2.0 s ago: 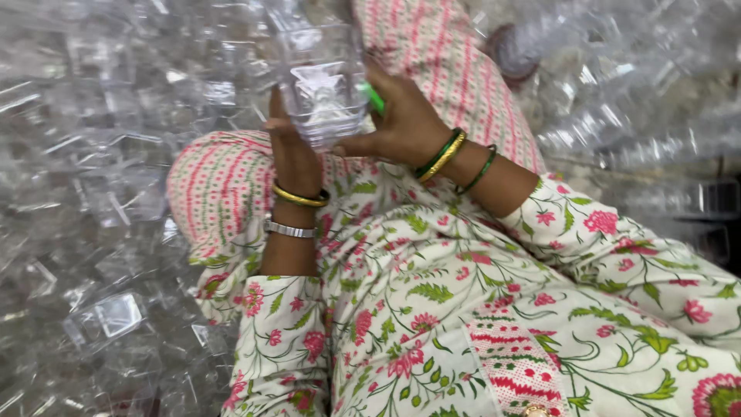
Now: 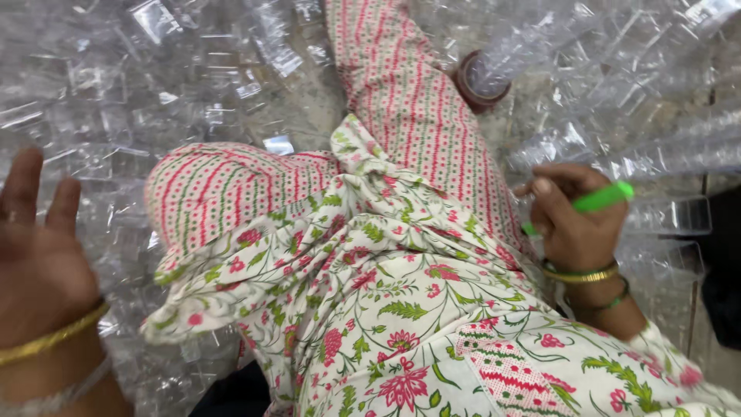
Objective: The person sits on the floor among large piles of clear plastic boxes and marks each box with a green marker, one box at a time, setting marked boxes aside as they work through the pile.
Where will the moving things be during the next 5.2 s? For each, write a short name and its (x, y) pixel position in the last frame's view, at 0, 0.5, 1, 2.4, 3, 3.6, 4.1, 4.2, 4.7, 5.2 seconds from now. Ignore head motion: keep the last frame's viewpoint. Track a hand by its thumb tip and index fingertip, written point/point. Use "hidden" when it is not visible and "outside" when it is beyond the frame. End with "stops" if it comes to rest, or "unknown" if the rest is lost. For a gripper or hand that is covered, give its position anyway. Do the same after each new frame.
green marker: (582, 205) (266, 31) (322, 27) (275, 83) (273, 120) (308, 86) (304, 109) (333, 96) (317, 101) (319, 46)
nested clear plastic boxes: hidden hidden (250, 81) (278, 116) (264, 125) (285, 142) (247, 132) (237, 124) (224, 118) (268, 110)
right hand: (535, 185)/(534, 171) (262, 39)/(246, 21) (285, 43)/(272, 8) (275, 86)/(278, 77) (268, 126)/(277, 118) (294, 92)/(311, 83) (298, 96)/(312, 100) (298, 83)/(305, 93) (333, 121)/(324, 114) (300, 70)/(290, 63)

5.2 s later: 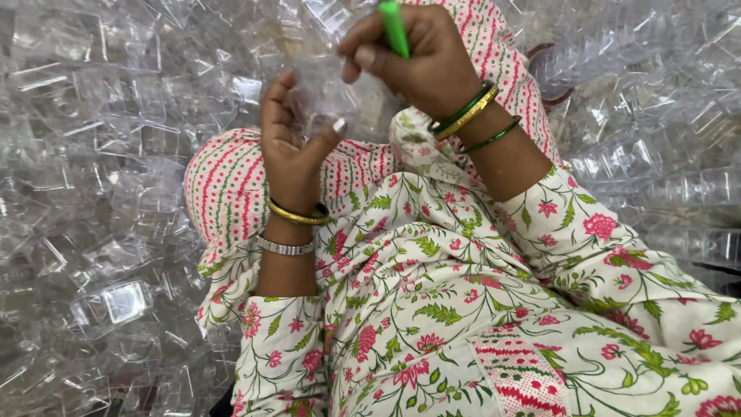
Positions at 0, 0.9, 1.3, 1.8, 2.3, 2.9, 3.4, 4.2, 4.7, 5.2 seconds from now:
green marker: (395, 31) outside (383, 31) (390, 73) (365, 53) (428, 7) (390, 40) (372, 84) (362, 104) (356, 116)
nested clear plastic boxes: (324, 98) (328, 104) (318, 126) (327, 132) (294, 116) (321, 114) (353, 121) (347, 140) (301, 113) (280, 105)
left hand: (337, 128)/(296, 76) (328, 123)/(299, 77) (287, 116)/(310, 91) (295, 109)/(332, 119) (234, 105)/(280, 90) (307, 108)/(308, 91) (348, 126)/(336, 83) (301, 117)/(347, 122) (251, 123)/(245, 87) (229, 111)/(270, 86)
right hand: (368, 57)/(359, 48) outside (374, 48)/(384, 34) (358, 84)/(380, 90) (348, 80)/(353, 64) (384, 5)/outside (365, 56)/(363, 68) (368, 76)/(401, 89) (370, 66)/(369, 77) (379, 148)/(374, 121)

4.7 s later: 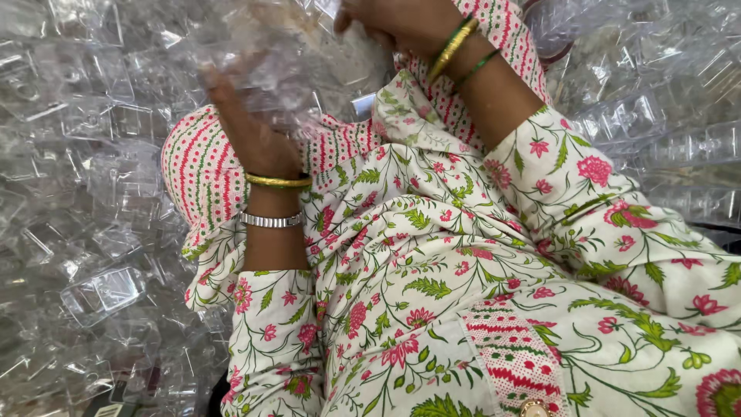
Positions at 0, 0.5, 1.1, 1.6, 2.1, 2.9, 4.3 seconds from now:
green marker: (345, 71) (341, 87) (339, 59) outside outside outside outside
nested clear plastic boxes: (278, 83) (255, 77) (279, 78) (341, 85) (341, 71) (268, 63) (320, 53)
left hand: (224, 97)/(215, 58) (199, 85)/(242, 56) (208, 82)/(269, 48) (315, 85)/(327, 68) (337, 110)/(319, 58) (299, 84)/(240, 48) (344, 91)/(286, 51)
right hand: (348, 28)/(349, 41) (367, 120)/(361, 90) (349, 77)/(347, 48) outside outside (357, 55)/outside (358, 35)/outside

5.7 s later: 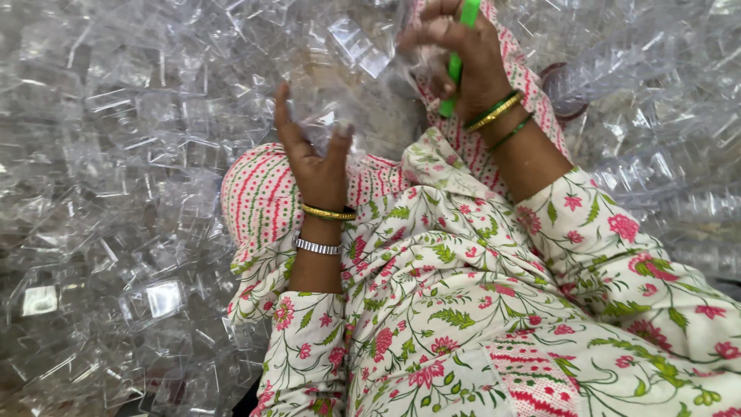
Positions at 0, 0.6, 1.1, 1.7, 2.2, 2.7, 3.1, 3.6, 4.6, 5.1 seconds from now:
green marker: (461, 41) (378, 107) (388, 108) (417, 97) (425, 75) (401, 73) (386, 71) (372, 70) (360, 114) (384, 64)
nested clear plastic boxes: (328, 116) (299, 123) (336, 142) (376, 168) (370, 162) (353, 160) (358, 164) (345, 155) (350, 150) (338, 147)
left hand: (343, 125)/(284, 89) (276, 136)/(258, 105) (275, 151)/(330, 99) (345, 146)/(386, 144) (336, 133)/(371, 132) (308, 128)/(352, 124) (302, 121)/(358, 122) (262, 135)/(345, 125) (283, 131)/(346, 120) (274, 129)/(327, 119)
right hand: (428, 39)/(421, 26) (347, 148)/(350, 114) (365, 138)/(355, 115) (391, 108)/(414, 108) (399, 110)/(382, 82) (557, 62)/(578, 27) (632, 88)/(649, 71) (364, 84)/(360, 72) (350, 129)/(357, 111) (370, 86)/(374, 76)

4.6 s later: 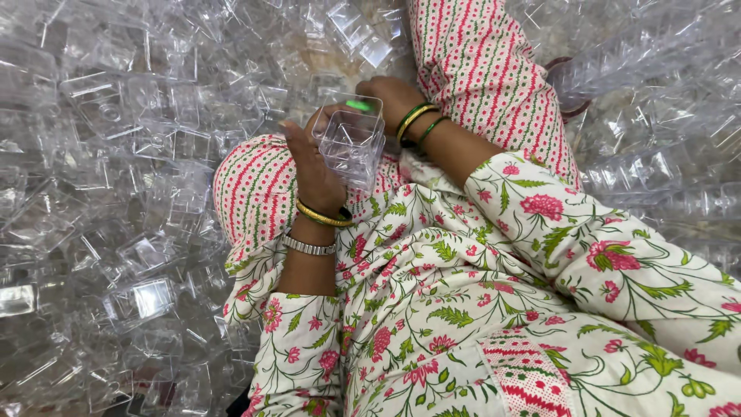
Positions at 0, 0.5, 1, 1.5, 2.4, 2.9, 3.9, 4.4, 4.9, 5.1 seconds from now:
green marker: (359, 105) (386, 53) (393, 39) (440, 32) (390, 60) (418, 79) (406, 55) (430, 55) (383, 70) (380, 69)
nested clear plastic boxes: (352, 144) (339, 140) (327, 134) (382, 117) (358, 145) (364, 143) (371, 109) (377, 121) (335, 109) (338, 99)
left hand: (282, 122)/(348, 112) (271, 120)/(328, 111) (264, 125)/(316, 110) (351, 120)/(356, 112) (308, 118)/(368, 120) (332, 125)/(349, 123) (390, 153)/(346, 77) (389, 154)/(345, 82) (361, 123)/(295, 79) (358, 123)/(297, 78)
right hand: (348, 121)/(356, 102) (371, 76)/(374, 65) (372, 55)/(374, 54) (411, 50)/(405, 42) (390, 57)/(382, 77) (398, 90)/(414, 92) (396, 53)/(417, 63) (400, 66)/(433, 75) (378, 57)/(397, 77) (375, 57)/(392, 82)

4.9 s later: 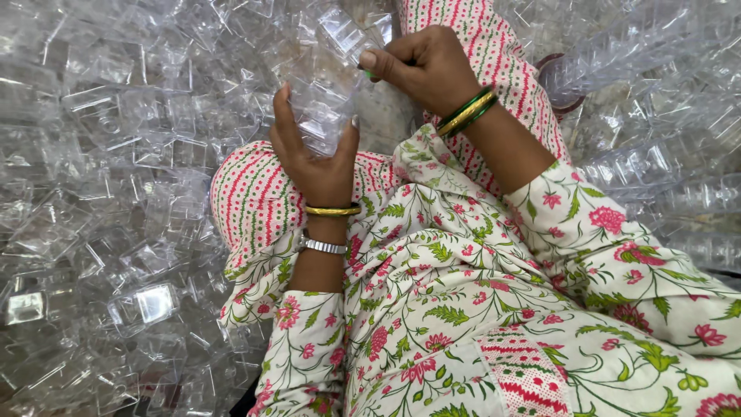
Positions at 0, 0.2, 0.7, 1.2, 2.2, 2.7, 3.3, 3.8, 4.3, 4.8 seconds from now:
green marker: (370, 74) (368, 74) (374, 98) (394, 81) (433, 42) (392, 56) (404, 80) (393, 17) (357, 91) (381, 53)
nested clear plastic boxes: (325, 114) (327, 104) (333, 95) (338, 107) (353, 110) (349, 104) (334, 107) (320, 95) (320, 117) (317, 113)
left hand: (352, 127)/(284, 86) (349, 126)/(285, 86) (351, 122)/(292, 78) (366, 124)/(307, 73) (379, 142)/(314, 76) (365, 134)/(315, 81) (354, 128)/(298, 80) (354, 124)/(276, 76) (292, 132)/(288, 100) (266, 117)/(317, 96)
right hand: (365, 62)/(385, 80) (362, 61)/(381, 86) (369, 83)/(381, 112) (357, 98)/(357, 70) (397, 56)/(387, 35) (393, 46)/(406, 67) (370, 76)/(381, 83) (365, 30)/(367, 18) (366, 105)/(355, 77) (362, 63)/(375, 61)

